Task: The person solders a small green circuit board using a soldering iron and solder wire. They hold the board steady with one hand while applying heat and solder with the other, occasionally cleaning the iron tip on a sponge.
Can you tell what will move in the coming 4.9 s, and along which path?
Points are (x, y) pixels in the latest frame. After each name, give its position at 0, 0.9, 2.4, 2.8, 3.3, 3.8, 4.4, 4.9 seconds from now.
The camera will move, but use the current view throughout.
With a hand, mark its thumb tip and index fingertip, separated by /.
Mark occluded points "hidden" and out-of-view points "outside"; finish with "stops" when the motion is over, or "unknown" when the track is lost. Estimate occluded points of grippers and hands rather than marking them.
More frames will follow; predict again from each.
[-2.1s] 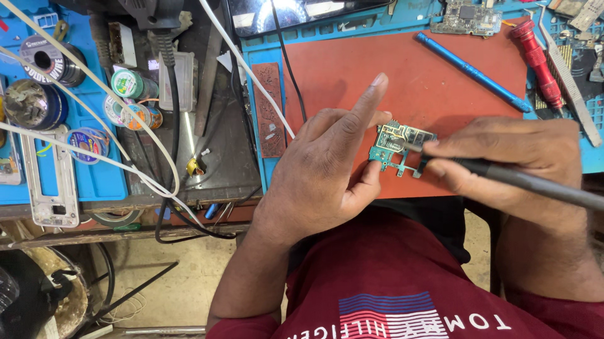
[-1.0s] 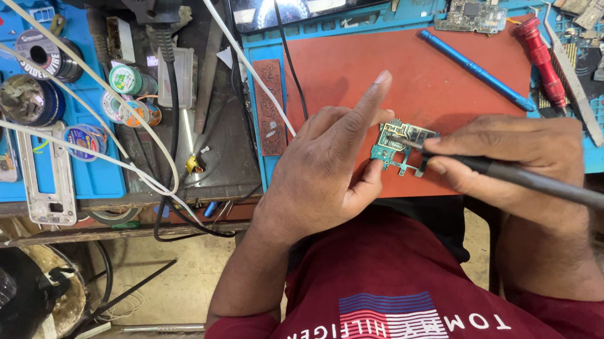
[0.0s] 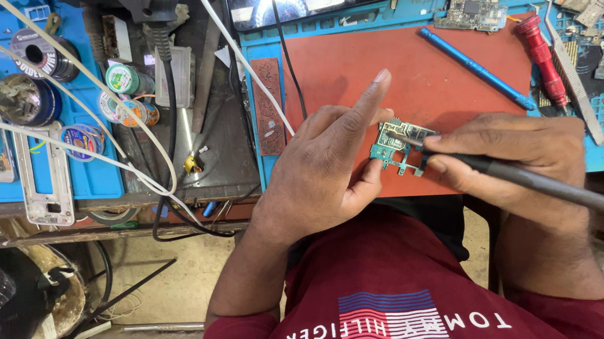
small green circuit board: (402, 146) hidden (391, 127) (394, 127) (394, 123) stops
black-handled soldering iron: (505, 170) (504, 176) (509, 188) (503, 194) (493, 202) (492, 197) stops
right hand: (437, 167)/(434, 136) (431, 170)/(431, 139) (442, 168)/(457, 140) (435, 162)/(445, 139) (418, 174)/(425, 149) stops

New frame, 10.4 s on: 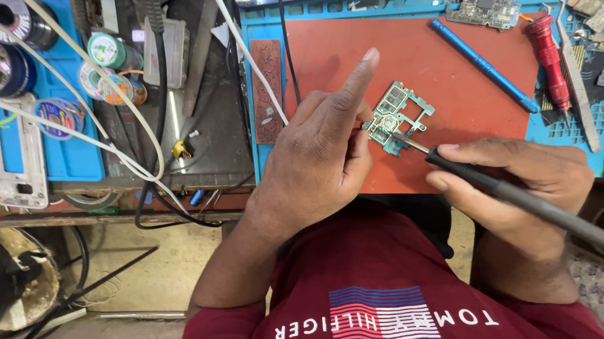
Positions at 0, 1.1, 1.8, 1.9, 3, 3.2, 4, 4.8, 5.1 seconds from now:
black-handled soldering iron: (501, 187) (495, 190) (496, 184) (495, 186) (512, 210) (509, 207) (505, 205) (503, 208) (505, 203)
left hand: (362, 132)/(363, 61) (364, 133)/(364, 63) (364, 132)/(364, 61) (365, 132)/(365, 62) (392, 153)/(376, 57) (392, 150)/(370, 53) (393, 151)/(367, 55) (389, 154)/(362, 61) (389, 152)/(359, 63)
right hand: (435, 173)/(452, 144) (419, 166)/(439, 139) (422, 163)/(440, 137) (422, 164)/(438, 137) (445, 168)/(457, 147) (440, 167)/(448, 147) (437, 163)/(448, 144) (430, 163)/(440, 148) (431, 162)/(439, 142)

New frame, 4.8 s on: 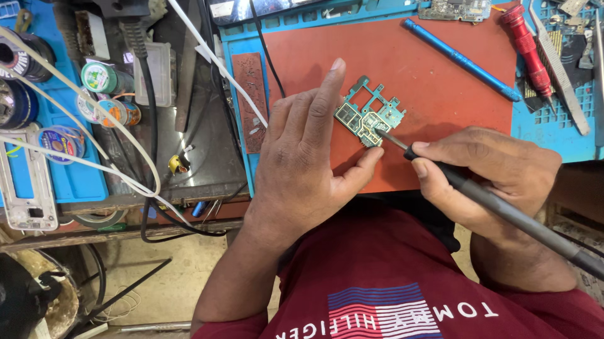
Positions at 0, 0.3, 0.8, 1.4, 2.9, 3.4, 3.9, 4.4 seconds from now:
right hand: (415, 160)/(424, 144) (416, 159)/(422, 139) (413, 158)/(419, 140) (412, 156)/(418, 138) (411, 153)/(420, 135) stops

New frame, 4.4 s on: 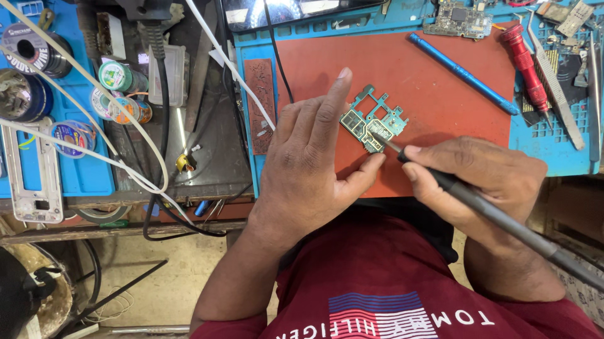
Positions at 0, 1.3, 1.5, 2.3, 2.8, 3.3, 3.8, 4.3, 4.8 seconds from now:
small green circuit board: (373, 120) (373, 119) (373, 120) (373, 119) (373, 119) (373, 120) (373, 120) (376, 134) (376, 129)
black-handled soldering iron: (488, 209) (487, 204) (489, 205) (491, 205) (490, 206) (490, 208) (493, 205) (508, 189) (495, 216)
left hand: (379, 160)/(343, 71) (379, 160)/(343, 71) (377, 159)/(343, 70) (379, 160)/(343, 71) (380, 160)/(345, 71) (379, 159)/(343, 70) (380, 160)/(343, 72) (362, 165)/(359, 82) (369, 160)/(356, 81)
right hand: (412, 164)/(421, 144) (407, 161)/(415, 137) (406, 165)/(415, 140) (410, 163)/(417, 140) (414, 160)/(420, 138) (413, 164)/(422, 140) (416, 167)/(425, 145) (466, 154)/(463, 139) (410, 162)/(421, 144)

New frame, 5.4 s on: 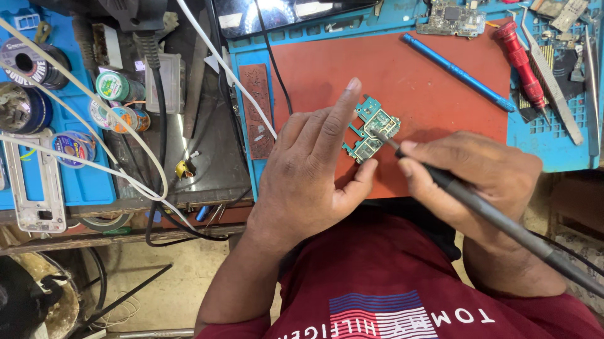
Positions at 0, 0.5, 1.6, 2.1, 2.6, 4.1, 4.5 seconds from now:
small green circuit board: (370, 131) (370, 130) (369, 130) (368, 132) (368, 132) (366, 133) (364, 145)
black-handled soldering iron: (486, 211) (484, 204) (485, 200) (486, 197) (481, 200) (487, 192) (491, 195)
left hand: (370, 164)/(351, 83) (370, 162)/(350, 79) (370, 164)/(350, 82) (368, 164)/(348, 82) (367, 165)/(347, 84) (363, 167)/(347, 83) (335, 167)/(354, 91)
right hand: (402, 161)/(408, 139) (409, 160)/(415, 139) (409, 156)/(414, 135) (409, 158)/(414, 136) (408, 156)/(414, 135) (418, 157)/(426, 136) (419, 174)/(426, 150)

